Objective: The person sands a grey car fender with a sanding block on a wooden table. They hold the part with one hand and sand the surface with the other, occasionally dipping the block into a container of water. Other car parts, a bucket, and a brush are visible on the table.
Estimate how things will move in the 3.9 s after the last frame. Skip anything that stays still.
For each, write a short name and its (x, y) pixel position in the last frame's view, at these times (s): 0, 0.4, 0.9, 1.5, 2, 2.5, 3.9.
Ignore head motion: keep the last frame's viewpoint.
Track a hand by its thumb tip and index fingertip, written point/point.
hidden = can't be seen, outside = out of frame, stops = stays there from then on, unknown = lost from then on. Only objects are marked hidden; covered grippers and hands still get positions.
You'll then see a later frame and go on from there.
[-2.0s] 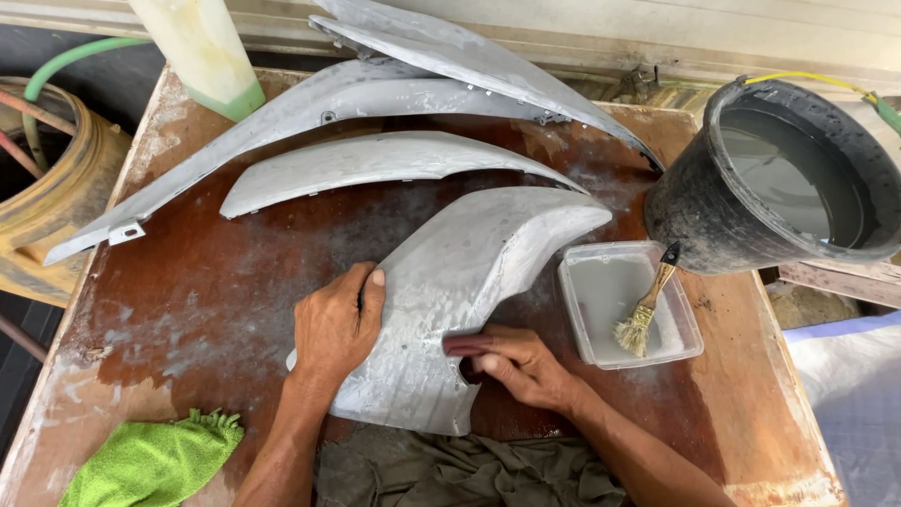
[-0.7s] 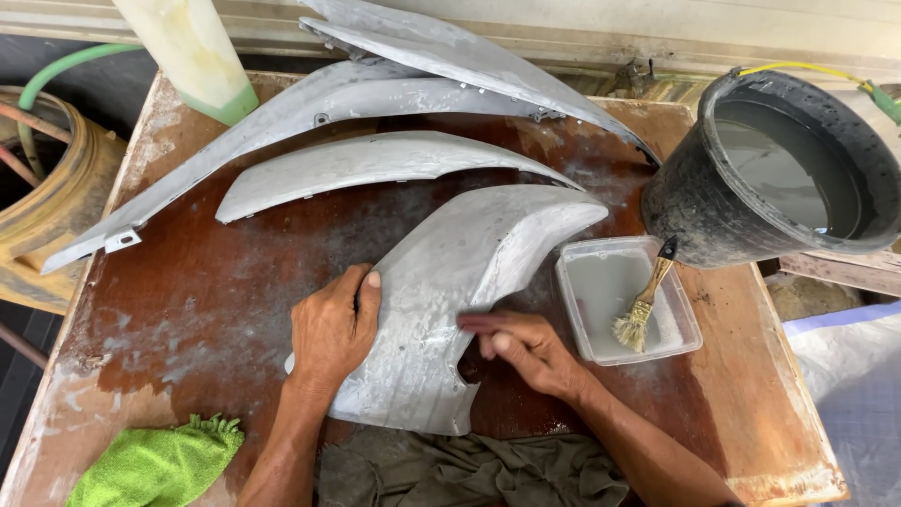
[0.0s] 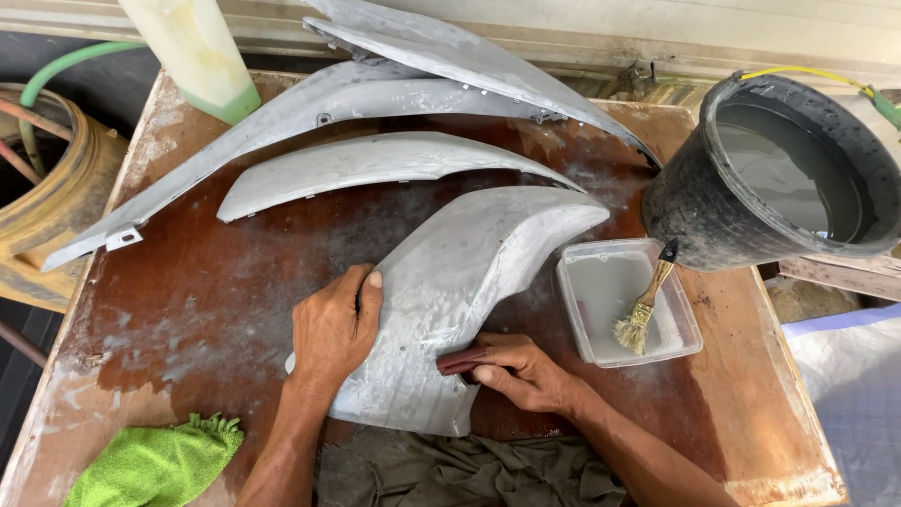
dark red sanding block: (460, 361) (465, 344) (486, 313) (471, 340) (464, 354) (466, 358) (489, 369)
left hand: (373, 276)/(376, 279) (374, 276)/(375, 279) (371, 276)/(374, 278) (375, 275)/(377, 280) (374, 274)/(377, 278) (370, 271)/(375, 276) (477, 326)/(441, 254)
right hand: (473, 368)/(443, 365) (480, 357)/(448, 348) (502, 330)/(472, 318) (489, 355)/(458, 346) (480, 360)/(449, 362) (484, 361)/(462, 376) (509, 365)/(491, 375)

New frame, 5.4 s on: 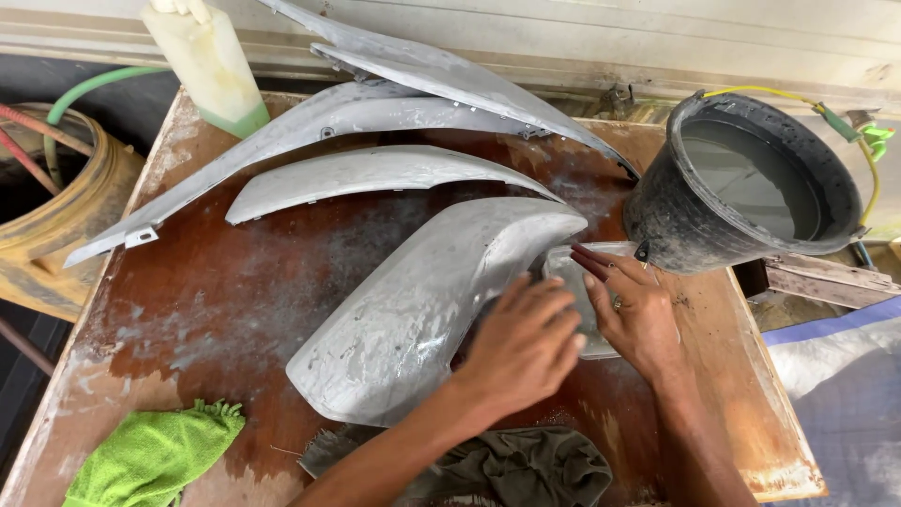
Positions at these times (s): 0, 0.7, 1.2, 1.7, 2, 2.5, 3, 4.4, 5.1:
dark red sanding block: (590, 261) (441, 330) (443, 313) (412, 344) (417, 322) (396, 334) (412, 289) (417, 288) (428, 263)
wide grey fender panel: (427, 296) (421, 306) (417, 314) stops
left hand: (583, 336)/(577, 316) (366, 286)/(358, 290) (355, 295)/(353, 316) (355, 297)/(354, 320) (353, 299)/(354, 325) (347, 299)/(350, 327) (337, 295)/(358, 317) (338, 297)/(358, 314) (342, 296)/(358, 309)
right hand: (585, 277)/(582, 269) (444, 349)/(434, 340) (444, 336)/(438, 317) (418, 366)/(407, 350) (415, 342)/(418, 347) (414, 330)/(413, 314) (413, 309)/(408, 286) (412, 301)/(440, 307) (426, 283)/(432, 277)

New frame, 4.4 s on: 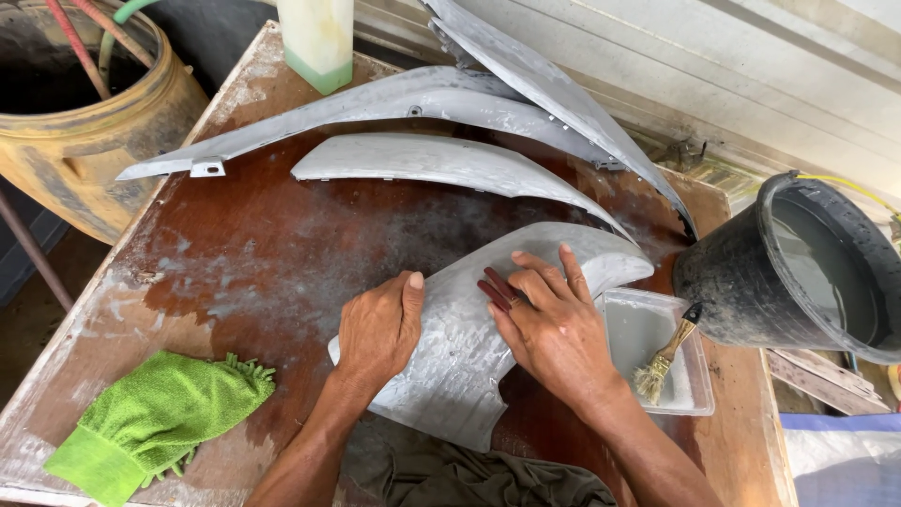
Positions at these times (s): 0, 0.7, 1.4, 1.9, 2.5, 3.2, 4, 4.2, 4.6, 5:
dark red sanding block: (497, 290) (504, 266) (477, 268) (468, 273) (462, 277) (529, 241) (517, 256) (483, 278) (480, 286) (488, 281)
right hand: (490, 302)/(514, 315) (499, 285)/(501, 280) (475, 289)/(478, 293) (467, 291)/(474, 299) (462, 296)/(467, 302) (526, 257)/(528, 272) (514, 273)/(513, 286) (482, 296)/(483, 299) (483, 301)/(483, 297) (484, 300)/(487, 306)

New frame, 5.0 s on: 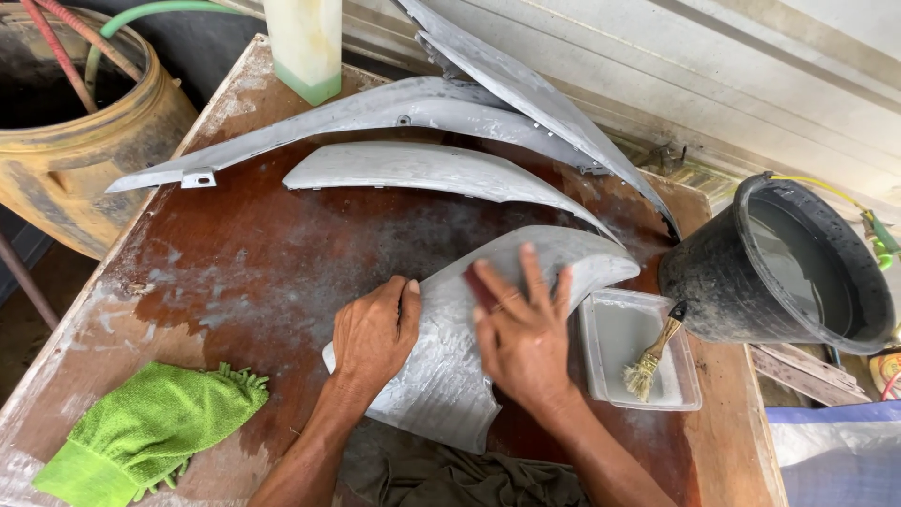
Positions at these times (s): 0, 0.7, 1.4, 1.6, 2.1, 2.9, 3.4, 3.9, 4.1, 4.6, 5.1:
dark red sanding block: (480, 286) (515, 264) (513, 262) (481, 280) (479, 281) (470, 280) (484, 260) (465, 273) (439, 288) (457, 277) (444, 284)
right hand: (477, 304)/(480, 311) (512, 282)/(508, 288) (511, 282)/(508, 279) (481, 300)/(481, 296) (479, 301)/(479, 293) (472, 299)/(475, 302) (485, 280)/(486, 274) (467, 292)/(469, 292) (444, 304)/(447, 297) (460, 295)/(462, 288) (447, 302)/(450, 300)

